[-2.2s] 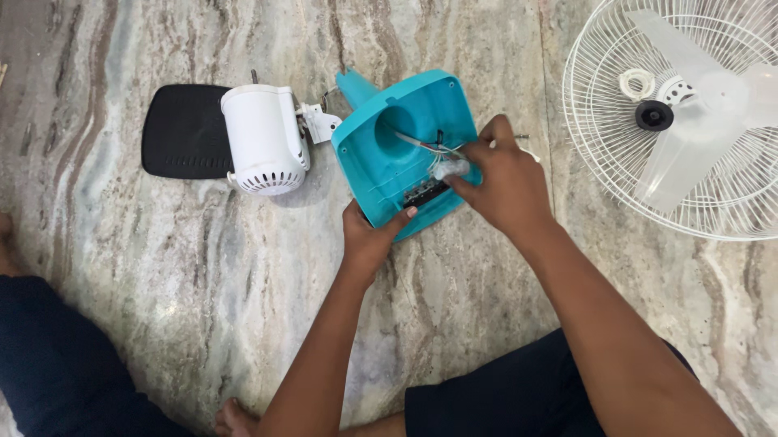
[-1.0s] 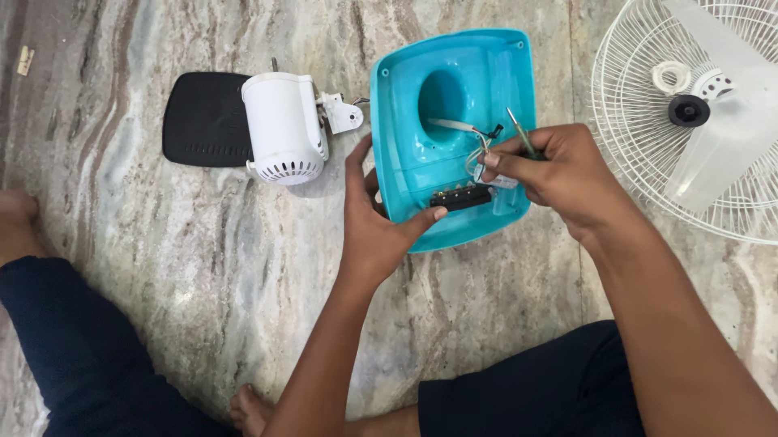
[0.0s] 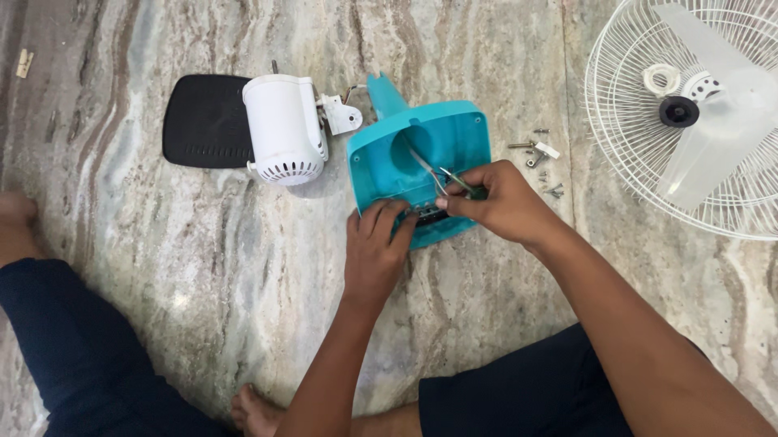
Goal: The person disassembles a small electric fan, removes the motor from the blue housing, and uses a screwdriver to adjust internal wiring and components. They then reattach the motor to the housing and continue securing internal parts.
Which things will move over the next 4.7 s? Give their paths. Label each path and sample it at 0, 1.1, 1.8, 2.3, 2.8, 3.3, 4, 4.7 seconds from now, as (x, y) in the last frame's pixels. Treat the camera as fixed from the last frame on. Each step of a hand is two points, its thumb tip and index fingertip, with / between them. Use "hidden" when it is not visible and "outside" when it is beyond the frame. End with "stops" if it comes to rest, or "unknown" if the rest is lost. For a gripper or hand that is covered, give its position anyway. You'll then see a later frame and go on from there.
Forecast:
teal plastic fan base: (421, 170) (424, 156) (430, 148) (400, 157) (414, 150) (395, 142) (366, 123) (407, 134)
black switch block: (428, 217) (434, 207) (440, 200) (419, 207) (427, 205) (436, 203) (368, 253) (371, 313)
green-handled screwdriver: (464, 186) (482, 164) hidden hidden (511, 155) (482, 148) (447, 135) (501, 145)
white fan motor: (284, 129) (284, 129) (284, 129) (284, 129) (284, 129) (284, 129) (284, 129) (310, 138)
white capacitor with wires: hidden hidden (469, 191) (447, 185) (449, 175) stops
left hand: (405, 232)/(412, 214) (423, 222)/(422, 204) (425, 208)/(429, 195) (406, 216)/(408, 202) (430, 211)/(436, 191) (420, 201)/(428, 181) (374, 183)/(383, 176) (383, 214)/(393, 191)
right hand: (444, 205)/(446, 202) (459, 182)/(462, 183) (462, 208)/(467, 176) (446, 197)/(448, 180) (466, 158)/(499, 156) (464, 150)/(478, 153) (438, 148)/(447, 145) (480, 156)/(489, 150)

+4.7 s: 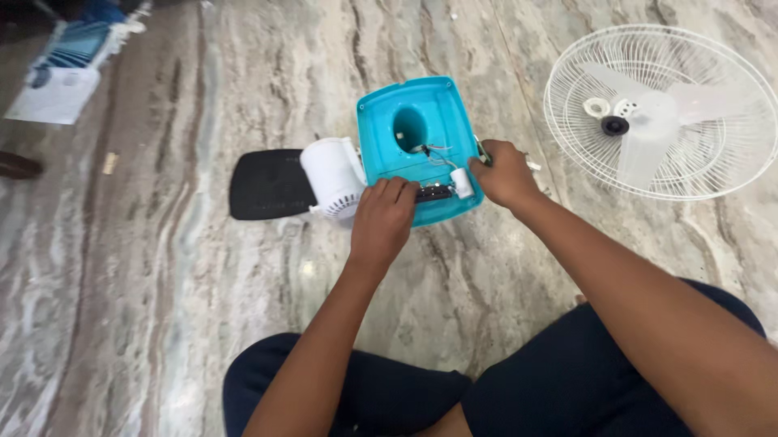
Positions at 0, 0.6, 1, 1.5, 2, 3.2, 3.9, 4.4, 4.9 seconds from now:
teal plastic fan base: (418, 148) (413, 134) (409, 137) (418, 143) (408, 136) (403, 145) (404, 143) (405, 145) (428, 139)
green-handled screwdriver: (484, 153) (481, 161) (473, 164) (480, 166) (477, 144) (451, 172) (474, 152) (479, 156) (484, 155)
left hand: (408, 202)/(415, 182) (414, 187)/(420, 173) (422, 195)/(426, 179) (428, 201)/(437, 178) (426, 197)/(431, 180) (412, 197)/(417, 182) (430, 210)/(424, 193) (427, 203)/(418, 189) (440, 213)/(434, 192)
right hand: (470, 162)/(476, 159) (462, 163)/(470, 171) (455, 165)/(468, 173) (462, 169)/(474, 174) (445, 151)/(463, 159) (441, 186)/(444, 182) (456, 164)/(454, 154) (453, 166)/(464, 151) (459, 171)/(477, 177)

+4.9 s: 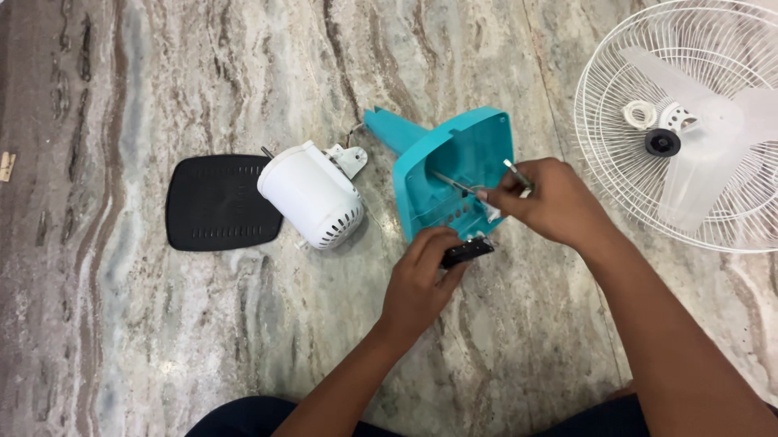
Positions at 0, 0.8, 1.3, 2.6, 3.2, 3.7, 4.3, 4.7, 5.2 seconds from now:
teal plastic fan base: (453, 172) (432, 184) stops
black switch block: (466, 251) (450, 234) (455, 237) (458, 232) (458, 238) (461, 243) (454, 242) stops
green-handled screwdriver: (520, 178) (491, 196) (491, 194) (511, 187) hidden hidden hidden hidden hidden
white capacitor with wires: (491, 210) (485, 207) hidden hidden hidden hidden (485, 225) stops
left hand: (464, 265)/(457, 241) (448, 247)/(442, 218) (452, 250)/(436, 210) (457, 246)/(433, 206) (463, 249)/(436, 208) (458, 255)/(436, 215) stops
right hand: (486, 201)/(507, 205) (467, 216)/(464, 207) (465, 214)/(465, 208) (478, 211)/(481, 208) (472, 219)/(450, 214) (468, 228)/(458, 223) stops

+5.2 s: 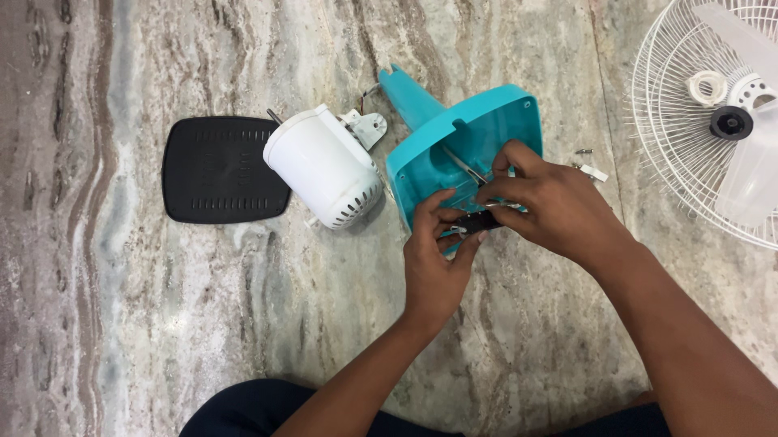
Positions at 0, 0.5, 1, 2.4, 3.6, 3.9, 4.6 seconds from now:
teal plastic fan base: (463, 157) (463, 157) (463, 157) (466, 163) (449, 132) (437, 127) (442, 131)
black switch block: (478, 222) (478, 223) (477, 222) (472, 210) (473, 197) stops
white capacitor with wires: (514, 206) (516, 206) (516, 204) hidden hidden (527, 163) (536, 175)
left hand: (482, 234)/(453, 190) (481, 236)/(454, 190) (482, 235)/(450, 186) (434, 227)/(409, 200) (423, 196)/(420, 170) (438, 212)/(411, 169) (443, 225)/(416, 175)
right hand: (494, 214)/(486, 202) (488, 213)/(485, 199) (489, 214)/(484, 201) (485, 221)/(476, 202) (485, 214)/(483, 180) (521, 203)/(533, 148) (504, 203)/(508, 163)

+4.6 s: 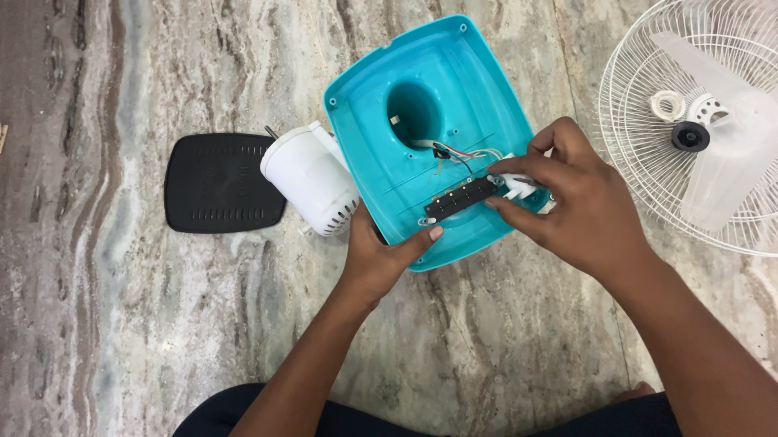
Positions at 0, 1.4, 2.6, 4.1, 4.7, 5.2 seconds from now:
teal plastic fan base: (435, 143) (467, 163) (455, 150) (435, 144) stops
black switch block: (461, 199) (490, 220) (474, 208) (462, 201) stops
green-handled screwdriver: hidden hidden hidden (591, 196) (586, 196) (574, 195)
white capacitor with wires: (519, 183) (424, 136) stops
left hand: (438, 231)/(412, 186) (464, 247)/(440, 197) (435, 237)/(418, 190) (416, 226)/(397, 183) unknown
right hand: (492, 208)/(494, 172) (537, 178)/(524, 152) (525, 211)/(517, 192) (595, 218)/(591, 208) (583, 229)/(581, 213) (573, 223)/(583, 213)

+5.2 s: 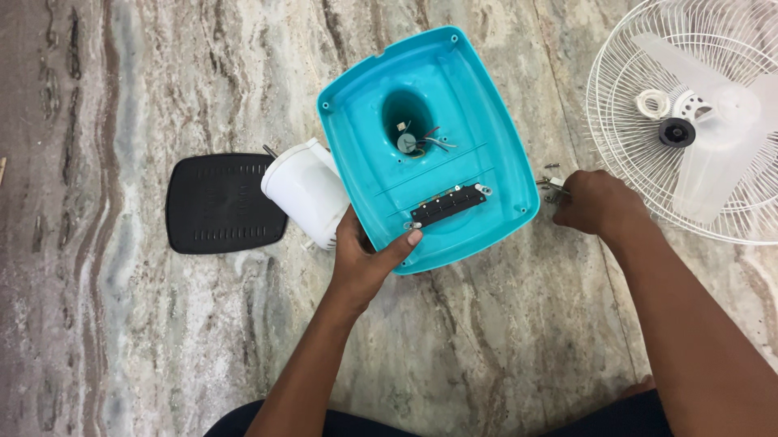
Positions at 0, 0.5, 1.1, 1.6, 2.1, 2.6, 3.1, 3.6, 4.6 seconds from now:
teal plastic fan base: (428, 149) (434, 146) (456, 148) (463, 151) (469, 153) (475, 159) (476, 158) (469, 152) (469, 153)
green-handled screwdriver: (562, 189) (605, 143) (475, 223) (473, 234) (488, 226) (473, 230) (468, 230) hidden hidden
left hand: (416, 233)/(393, 190) (428, 238)/(399, 187) (432, 229)/(416, 188) (440, 229)/(425, 191) (445, 233)/(423, 184) (448, 237)/(417, 183) (448, 236)/(412, 181) (443, 233)/(407, 181) (443, 234)/(406, 180)
right hand: (563, 217)/(571, 207) (568, 145)/(571, 138) (463, 232)/(466, 217) (459, 242)/(465, 227) (464, 242)/(468, 229) (463, 241)/(469, 230) (466, 241)/(470, 229) (465, 245)/(460, 227) (472, 230)/(460, 223)

